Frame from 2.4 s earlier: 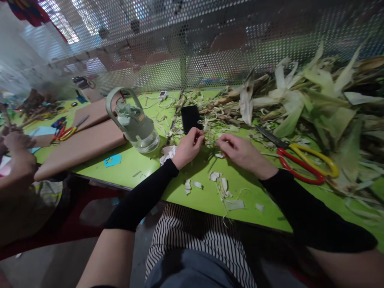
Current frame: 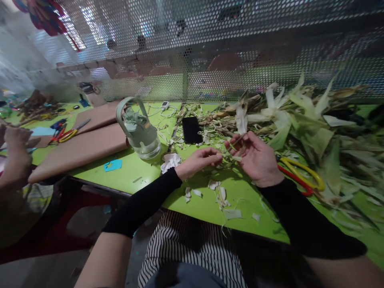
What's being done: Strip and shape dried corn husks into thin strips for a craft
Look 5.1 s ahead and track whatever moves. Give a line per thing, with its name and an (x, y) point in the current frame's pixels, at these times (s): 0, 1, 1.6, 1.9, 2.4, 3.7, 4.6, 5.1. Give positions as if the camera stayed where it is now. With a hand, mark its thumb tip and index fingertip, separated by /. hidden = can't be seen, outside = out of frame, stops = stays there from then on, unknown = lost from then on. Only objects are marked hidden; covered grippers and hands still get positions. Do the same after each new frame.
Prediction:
large scissors with red and yellow handles: (281, 161) (281, 161) (281, 161) (281, 161) (281, 164) (233, 180) stops
small corn husk piece with thin strands: (226, 156) (206, 143) (212, 147) (211, 145) (210, 149) (206, 140) (208, 142) (210, 144)
left hand: (224, 155)/(219, 156) (205, 139)/(199, 143) (216, 147)/(211, 146) (213, 145)/(209, 144) (223, 150)/(212, 152) (214, 138)/(203, 138) (214, 141)/(204, 143) (217, 144)/(209, 144)
right hand: (244, 128)/(249, 139) (224, 141)/(227, 139) (211, 151)/(211, 155) (209, 152)/(207, 156) (280, 166)/(280, 171) (236, 187)/(236, 197) (235, 184)/(227, 195) (235, 182)/(231, 196)

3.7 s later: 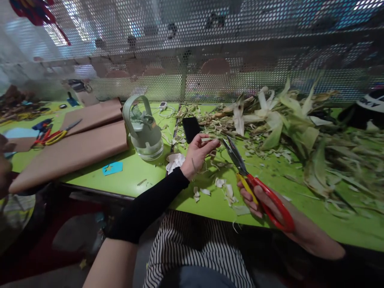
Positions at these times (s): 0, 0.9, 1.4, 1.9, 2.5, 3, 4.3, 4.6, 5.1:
large scissors with red and yellow handles: (247, 178) (244, 177) (246, 179) (259, 183) (245, 186) (249, 185) hidden (255, 184) (256, 182)
small corn husk piece with thin strands: (212, 140) (213, 142) (216, 144) (215, 143) (215, 147) (218, 150) (214, 143) stops
left hand: (221, 138)/(209, 139) (221, 141)/(210, 143) (224, 144)/(215, 144) (223, 143)/(212, 142) (224, 145)/(211, 146) (222, 151)/(214, 149) (225, 143)/(216, 142) (223, 140)/(213, 139) (223, 139)/(210, 141)
right hand: (249, 185)/(244, 194) (245, 182)/(235, 193) (246, 180)/(238, 193) (261, 189)/(244, 196) (259, 192)/(235, 204) (271, 186)/(255, 212) unknown

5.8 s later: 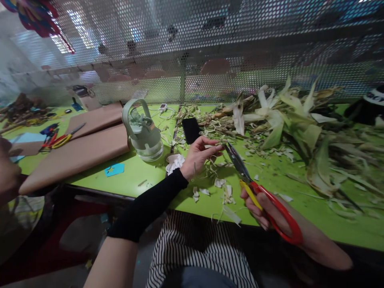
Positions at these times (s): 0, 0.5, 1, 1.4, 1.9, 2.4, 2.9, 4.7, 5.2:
large scissors with red and yellow handles: (250, 184) (251, 185) (252, 185) (249, 190) (249, 190) (250, 189) (250, 186) (258, 186) (268, 166)
left hand: (224, 144)/(212, 145) (228, 149)/(215, 149) (228, 148)/(215, 148) (225, 146)/(213, 144) (226, 149)/(211, 149) (227, 151)/(211, 149) (228, 150)/(211, 149) (223, 144)/(213, 143) (223, 148)/(218, 143)
right hand: (254, 190)/(249, 198) (254, 189)/(250, 198) (250, 184)/(246, 199) (253, 197)/(246, 203) (259, 194)/(241, 206) (267, 189)/(246, 210) (270, 184)/(247, 209) (258, 191)/(254, 201) (261, 173)/(269, 174)

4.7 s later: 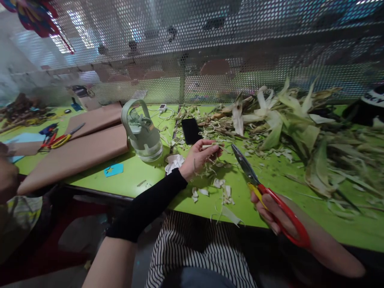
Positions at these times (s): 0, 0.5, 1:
large scissors with red and yellow handles: (257, 186) (267, 166) (263, 168)
left hand: (222, 144)/(211, 143) (222, 148)/(217, 143) (227, 150)/(222, 147)
right hand: (256, 191)/(252, 201) (260, 173)/(268, 174) (254, 179)/(260, 169)

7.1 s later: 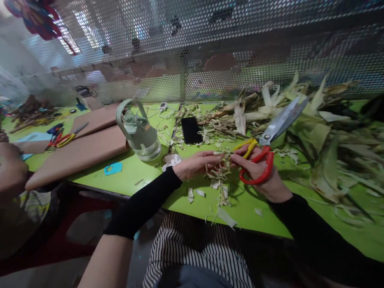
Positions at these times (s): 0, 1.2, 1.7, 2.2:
large scissors with red and yellow handles: (262, 144) (234, 171) hidden hidden
small corn husk piece with thin strands: (220, 154) (197, 138) (201, 141) (206, 146)
left hand: (224, 159)/(226, 158) (207, 135)/(198, 137) (209, 136)/(201, 139) (213, 141)/(209, 142)
right hand: (227, 155)/(238, 154) (228, 179)/(228, 180) unknown

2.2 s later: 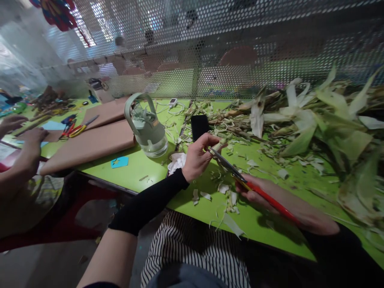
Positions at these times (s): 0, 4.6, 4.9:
large scissors with red and yellow handles: hidden (244, 180) (277, 160)
small corn husk piece with thin strands: (217, 147) (212, 142) (212, 141)
left hand: (226, 143)/(220, 143) (226, 141)/(215, 142) (222, 136)/(217, 139)

